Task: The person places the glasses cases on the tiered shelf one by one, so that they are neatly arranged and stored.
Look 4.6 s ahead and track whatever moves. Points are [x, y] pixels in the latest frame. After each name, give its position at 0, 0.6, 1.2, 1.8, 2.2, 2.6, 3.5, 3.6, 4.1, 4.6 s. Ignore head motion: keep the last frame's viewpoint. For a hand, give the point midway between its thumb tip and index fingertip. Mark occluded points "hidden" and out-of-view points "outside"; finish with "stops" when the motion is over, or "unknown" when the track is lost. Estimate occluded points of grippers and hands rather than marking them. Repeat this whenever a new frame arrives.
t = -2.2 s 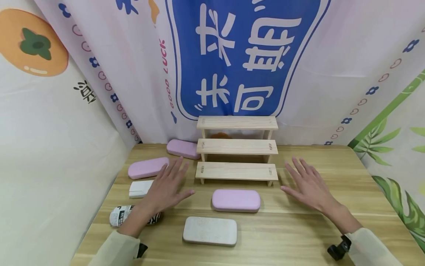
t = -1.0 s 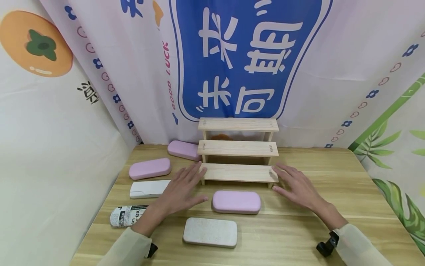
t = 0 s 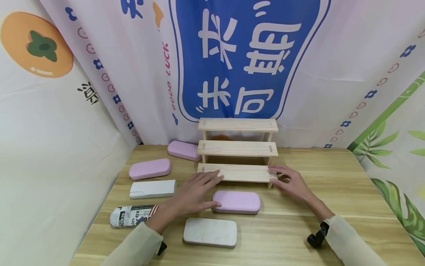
pink glasses case: [236, 202] [236, 202] [236, 202] [237, 202] [237, 202] [237, 202] [238, 200] [239, 198] [240, 187] [242, 171]
left hand: [216, 190] [223, 192] [226, 197] [229, 201] [230, 201] [230, 201] [229, 198] [230, 197] [231, 186] [231, 171]

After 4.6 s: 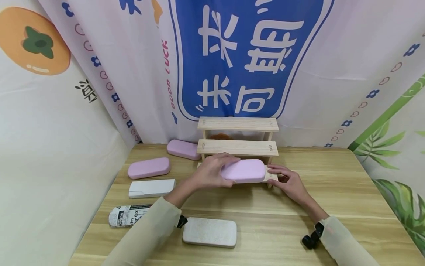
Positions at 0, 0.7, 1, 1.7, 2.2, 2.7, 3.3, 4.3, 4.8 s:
pink glasses case: [242, 171] [248, 153] [249, 145] [253, 130] [255, 126] [260, 125] [262, 123] [265, 121] [265, 121]
left hand: [231, 171] [237, 153] [238, 145] [242, 131] [246, 126] [251, 125] [253, 123] [257, 119] [258, 119]

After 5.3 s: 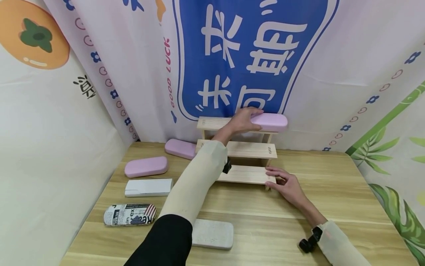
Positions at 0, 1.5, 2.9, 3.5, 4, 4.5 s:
left hand: [257, 120] [251, 132] [229, 178] [216, 197] [208, 213] [205, 224]

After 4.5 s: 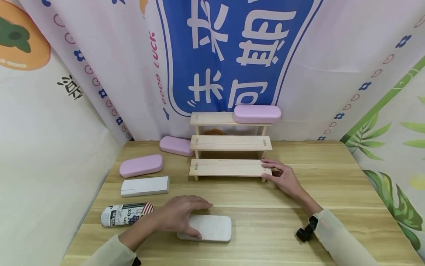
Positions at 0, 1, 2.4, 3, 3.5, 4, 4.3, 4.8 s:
light grey rounded glasses case: [205, 228] [204, 229] [206, 217] [203, 205] [204, 194] [204, 181] [202, 175] [201, 164]
left hand: [202, 220] [199, 227] [199, 215] [196, 203] [197, 193] [196, 181] [194, 175] [193, 165]

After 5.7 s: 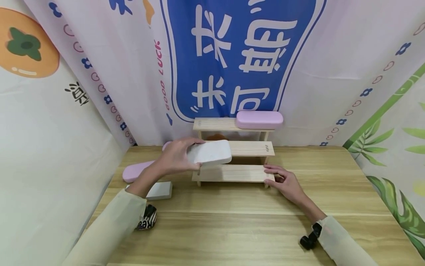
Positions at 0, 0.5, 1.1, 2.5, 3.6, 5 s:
light grey rounded glasses case: [207, 153] [207, 145] [206, 135] [209, 125] [212, 121] [212, 121]
left hand: [197, 154] [197, 146] [197, 135] [204, 124] [205, 121] [205, 119]

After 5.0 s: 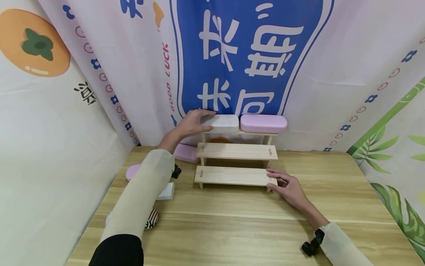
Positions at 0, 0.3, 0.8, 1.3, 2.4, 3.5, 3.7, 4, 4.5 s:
left hand: [209, 121] [208, 121] [207, 123] [206, 129] [183, 151] [160, 177] [155, 182] [150, 193] [147, 202]

